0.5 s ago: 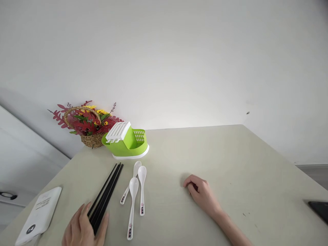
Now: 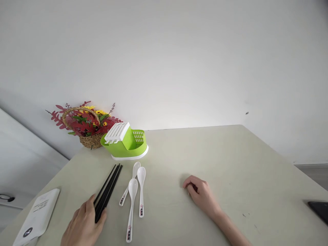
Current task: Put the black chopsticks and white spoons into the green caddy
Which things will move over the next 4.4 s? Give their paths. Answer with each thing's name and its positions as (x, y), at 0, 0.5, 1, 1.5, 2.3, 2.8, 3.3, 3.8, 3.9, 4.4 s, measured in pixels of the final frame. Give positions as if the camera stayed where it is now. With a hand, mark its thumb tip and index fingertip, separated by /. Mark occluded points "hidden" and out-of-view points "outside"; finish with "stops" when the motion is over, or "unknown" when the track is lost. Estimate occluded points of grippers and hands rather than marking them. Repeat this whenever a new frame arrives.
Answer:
bunch of black chopsticks: (105, 198) (106, 196) (106, 194) (104, 192) (144, 197) (173, 195) (181, 195) (181, 202) stops
left hand: (103, 207)/(94, 197) (103, 207)/(100, 203) (100, 207)/(99, 208) (95, 207)/(100, 199) (140, 213)/(141, 199) (161, 215)/(167, 193) (176, 207)/(178, 203) (152, 202)/(147, 193) (143, 200)/(134, 189) (132, 204)/(126, 202)
right hand: (191, 185)/(185, 190) (191, 185)/(185, 190) (191, 185)/(185, 190) (191, 186)/(185, 190) (192, 184)/(187, 187) (193, 182)/(189, 183) (192, 181)/(188, 183) (195, 182)/(191, 184) (197, 186)/(193, 188) (216, 209)/(213, 216)

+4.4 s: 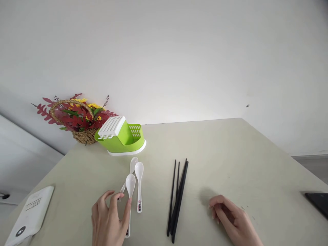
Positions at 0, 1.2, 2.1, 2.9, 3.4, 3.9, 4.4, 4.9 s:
bunch of white spoons: (132, 187) (136, 183) (137, 178) (202, 190) (204, 189) (207, 192) (205, 195) (203, 200)
left hand: (129, 201)/(122, 198) (139, 185)/(126, 175) (130, 188)/(131, 187) (192, 204)/(197, 197) (195, 204)/(199, 194) (194, 209)/(199, 196) (197, 219)/(197, 200) (148, 154)/(144, 141)
right hand: (215, 203)/(211, 210) (213, 203)/(209, 209) (213, 203)/(209, 209) (225, 196)/(224, 187) (223, 196)/(223, 183) (224, 196)/(222, 184) (224, 196)/(224, 185) (230, 203)/(225, 199)

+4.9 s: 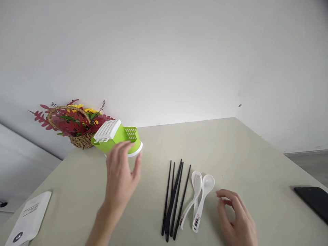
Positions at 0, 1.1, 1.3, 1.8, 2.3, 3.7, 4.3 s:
green and white caddy: (117, 139) (139, 138) (156, 136) (181, 137) (184, 137) stops
left hand: (142, 156)/(137, 144) (144, 139)/(144, 127) (161, 138)/(164, 126) (193, 142)/(196, 125) (200, 146)/(204, 126) (169, 179)/(164, 183) (173, 192)/(172, 187)
right hand: (221, 201)/(217, 197) (213, 205)/(210, 210) (213, 204)/(208, 209) (213, 204)/(208, 209) (212, 203)/(208, 209) (210, 199)/(208, 206) (211, 199)/(207, 206)

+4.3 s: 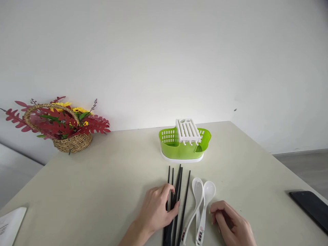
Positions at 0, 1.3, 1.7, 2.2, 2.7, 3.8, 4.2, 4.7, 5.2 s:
pair of black chopsticks: (170, 198) (168, 204) (171, 205) (170, 210) (171, 187) (157, 173) (158, 173) (157, 177) (158, 179)
left hand: (175, 202)/(173, 196) (169, 201)/(171, 196) (174, 206)/(171, 198) (175, 211)/(165, 196) (167, 194)/(171, 198) (161, 181)/(160, 190) (162, 182)/(162, 189) (163, 183)/(164, 185) (164, 184)/(165, 185)
right hand: (215, 209)/(212, 216) (216, 209)/(213, 216) (216, 211)/(212, 222) (188, 193)/(180, 191) (171, 179)/(182, 194) (158, 174)/(163, 180) (158, 174)/(166, 181) (157, 164)/(165, 172) (157, 165)/(163, 172)

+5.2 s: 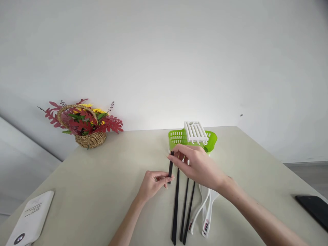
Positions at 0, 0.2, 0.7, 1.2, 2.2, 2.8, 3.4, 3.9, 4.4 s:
pair of black chopsticks: (171, 167) (171, 167) (171, 170) (172, 169) (181, 125) (180, 130) (183, 128) stops
pair of black chopsticks: (176, 207) (176, 207) (176, 207) (176, 207) (176, 207) (176, 207) (176, 207) (177, 200) hidden
left hand: (173, 177)/(174, 179) (172, 177)/(174, 179) (173, 179)/(173, 181) (173, 179)/(174, 180) (172, 175)/(172, 183) (172, 174)/(171, 183) (172, 174)/(171, 183) (177, 190)/(174, 187) unknown
right hand: (170, 156)/(175, 162) (170, 155)/(175, 161) (172, 159)/(177, 165) (173, 157)/(178, 163) (183, 106)/(187, 111) (180, 114)/(183, 117) (180, 117)/(177, 116) (201, 191)/(203, 200) (206, 218)/(207, 227)

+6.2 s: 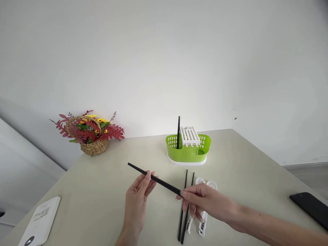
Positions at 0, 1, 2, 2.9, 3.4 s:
bunch of black chopsticks: (184, 208) (184, 208) (184, 208) (184, 208) (186, 194)
pair of black chopsticks: (159, 181) (134, 148) (175, 132) stops
left hand: (150, 175)/(151, 173) (132, 146)/(130, 146) (179, 129)/(175, 130) (178, 172)/(176, 174) (187, 195)/(184, 192)
right hand: (178, 192)/(182, 210) (203, 199)/(198, 197) (237, 186)/(234, 185) (237, 187)/(235, 185) (239, 188)/(236, 185)

